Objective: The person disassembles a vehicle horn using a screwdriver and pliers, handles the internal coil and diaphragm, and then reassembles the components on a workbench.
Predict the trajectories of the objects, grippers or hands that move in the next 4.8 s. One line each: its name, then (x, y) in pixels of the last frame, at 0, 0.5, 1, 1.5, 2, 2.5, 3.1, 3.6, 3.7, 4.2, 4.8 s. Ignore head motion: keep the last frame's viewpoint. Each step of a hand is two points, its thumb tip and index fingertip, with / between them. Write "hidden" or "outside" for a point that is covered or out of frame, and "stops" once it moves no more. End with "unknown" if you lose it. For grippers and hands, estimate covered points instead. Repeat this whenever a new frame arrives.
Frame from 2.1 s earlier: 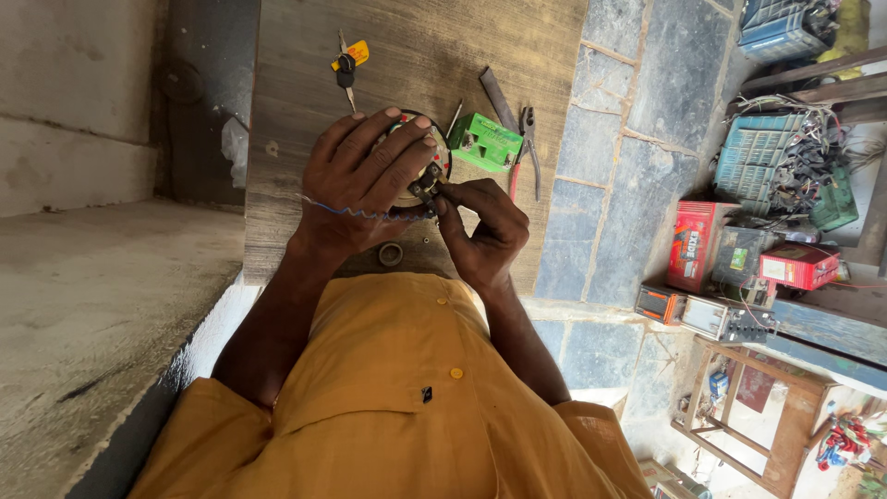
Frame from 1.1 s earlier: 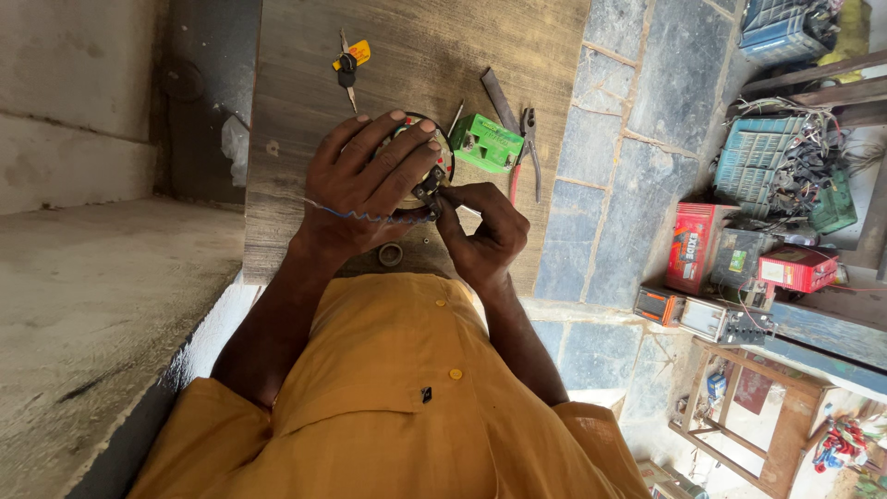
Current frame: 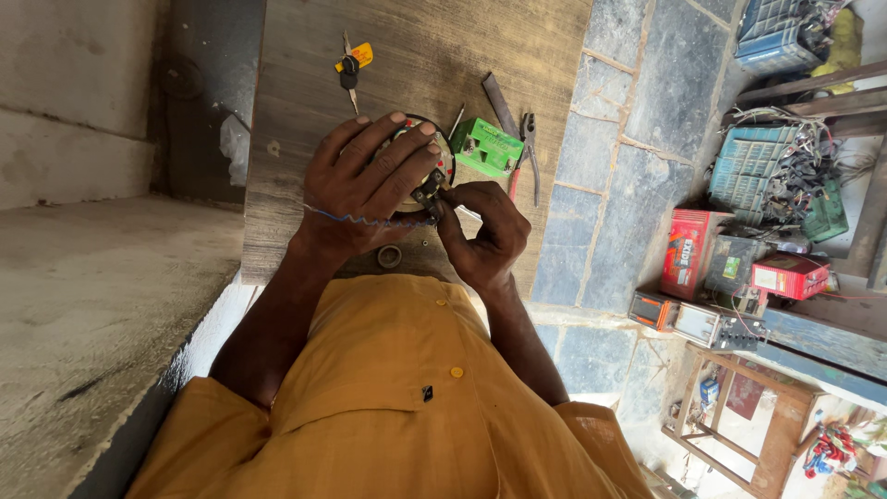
left hand: (449, 212)/(433, 149) (440, 218)/(429, 152) (447, 209)/(437, 163) (448, 213)/(442, 168) (451, 212)/(444, 165) (448, 212)/(447, 169) (454, 216)/(448, 166) (450, 213)/(445, 166) (449, 213)/(445, 163) (444, 211)/(441, 157) (449, 221)/(441, 150)
right hand: (441, 202)/(450, 191) (436, 205)/(452, 197) (442, 209)/(453, 200) (445, 209)/(454, 196) (447, 210)/(456, 200) (448, 213)/(459, 205) (448, 215)/(459, 207) (448, 211)/(456, 201) (448, 210)/(456, 200) (448, 205)/(457, 192) (462, 200)/(474, 195)

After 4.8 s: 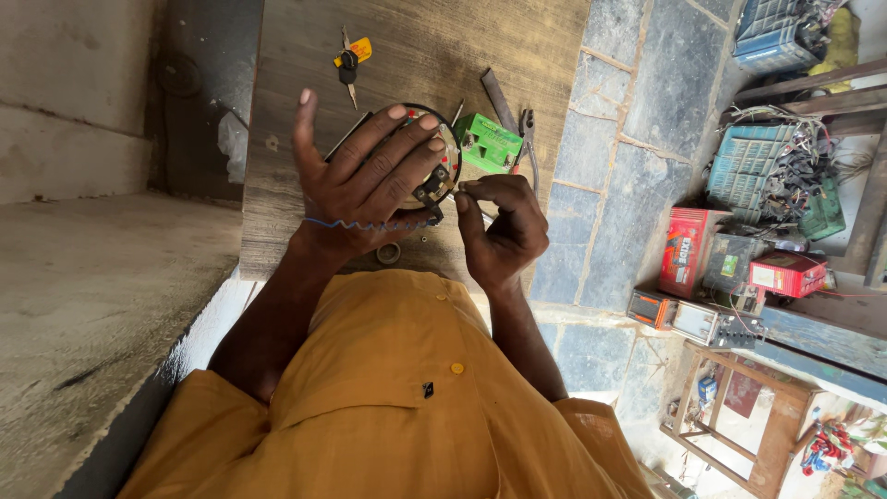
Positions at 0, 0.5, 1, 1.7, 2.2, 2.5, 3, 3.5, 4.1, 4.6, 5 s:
left hand: (447, 214)/(439, 142) (450, 191)/(419, 116) (444, 199)/(442, 148) (448, 200)/(441, 151) (447, 196)/(446, 155) (450, 203)/(444, 156) (447, 197)/(445, 155) stops
right hand: (460, 193)/(472, 188) (449, 194)/(460, 184) (446, 195)/(457, 185) (443, 197)/(452, 184) (444, 198)/(458, 186) (444, 198)/(455, 189) (446, 197)/(457, 188) (446, 201)/(455, 186) (450, 202)/(456, 190) (446, 203)/(461, 194) (452, 200)/(455, 186)

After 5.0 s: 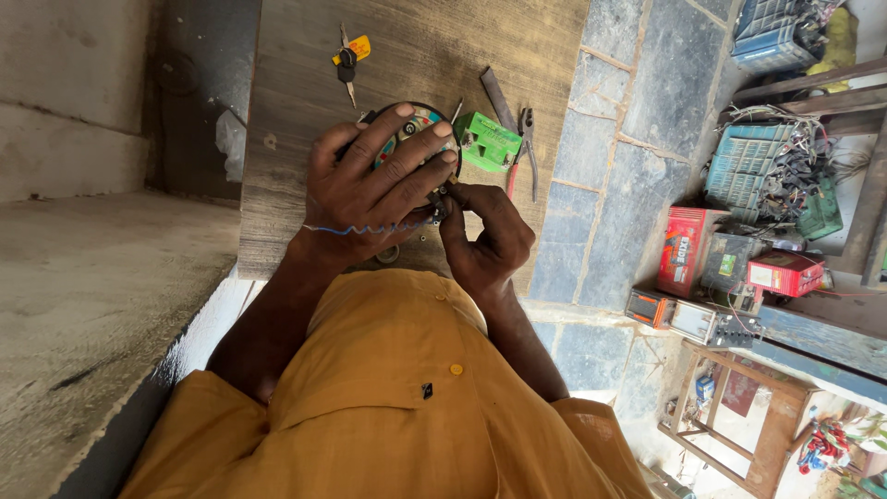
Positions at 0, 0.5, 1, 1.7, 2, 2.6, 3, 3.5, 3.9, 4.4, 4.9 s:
round vehicle horn with coiled blue wire: (416, 152) (416, 154) (420, 157) (431, 151) (447, 155) (474, 158) (473, 162) (470, 152) (455, 149) stops
left hand: (451, 195)/(445, 155) (450, 198)/(444, 159) (453, 197)/(449, 160) (461, 192)/(460, 158) (475, 202)/(478, 156) (494, 210)/(507, 168) (485, 201)/(504, 168) (485, 209)/(496, 162) (479, 205)/(490, 156) (481, 197)/(492, 162) (483, 205)/(492, 161)
right hand: (452, 199)/(455, 185) (446, 202)/(454, 193) (450, 203)/(458, 193) (462, 199)/(470, 193) (469, 201)/(481, 194) (483, 212)/(502, 208) (487, 218)/(503, 210) (479, 209)/(499, 205) (479, 208)/(490, 195) (473, 205)/(488, 196) (467, 208)/(489, 195)

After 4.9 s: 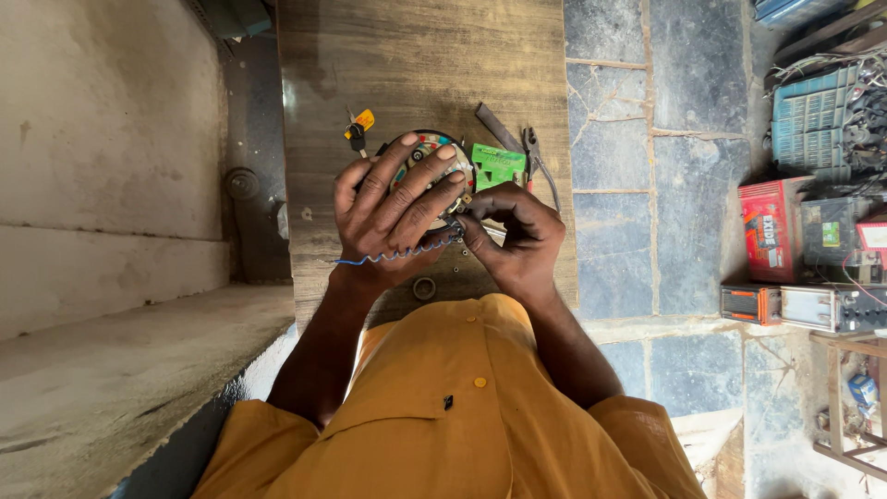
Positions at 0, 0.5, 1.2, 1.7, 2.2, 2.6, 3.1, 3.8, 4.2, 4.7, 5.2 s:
round vehicle horn with coiled blue wire: (431, 177) (433, 177) (431, 176) (431, 177) (432, 178) (433, 181) (432, 187) (426, 198) stops
left hand: (463, 214)/(460, 176) (464, 228)/(461, 179) (462, 228)/(461, 176) (461, 229)/(462, 178) (466, 229)/(461, 178) (473, 214)/(458, 171) (461, 216)/(428, 154) (442, 215)/(425, 173) (440, 208)/(421, 171) (438, 209)/(420, 173) (445, 223)/(430, 177)
right hand: (461, 223)/(475, 206) (464, 224)/(477, 208) (466, 222)/(474, 209) (465, 223)/(476, 210) (461, 225)/(475, 208) (465, 223)/(476, 204) (466, 210)/(479, 181) (453, 201)/(456, 189) (452, 193)/(450, 186) stops

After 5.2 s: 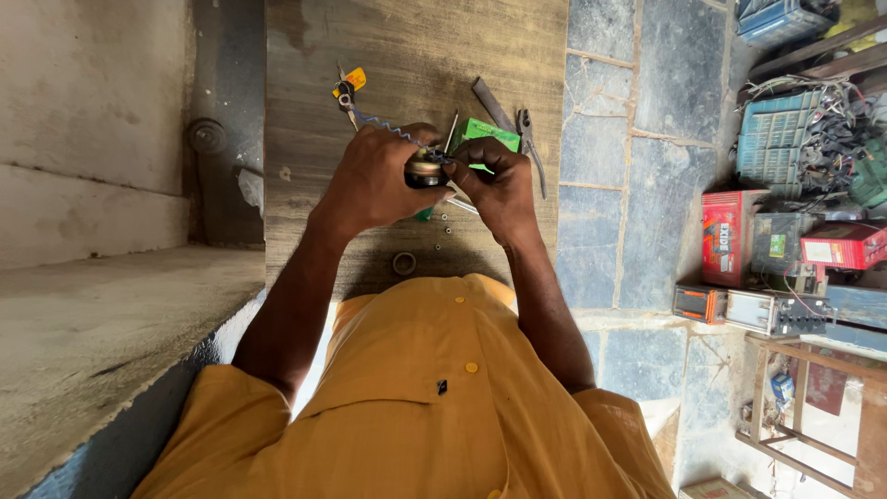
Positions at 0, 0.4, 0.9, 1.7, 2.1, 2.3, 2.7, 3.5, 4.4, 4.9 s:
left hand: (447, 197)/(435, 147) (444, 185)/(436, 135) (439, 187)/(438, 129) (440, 184)/(435, 133) (437, 187)/(434, 131) (437, 186)/(437, 127) (438, 183)/(439, 127) (442, 185)/(444, 133) (449, 181)/(458, 132) (443, 191)/(456, 144)

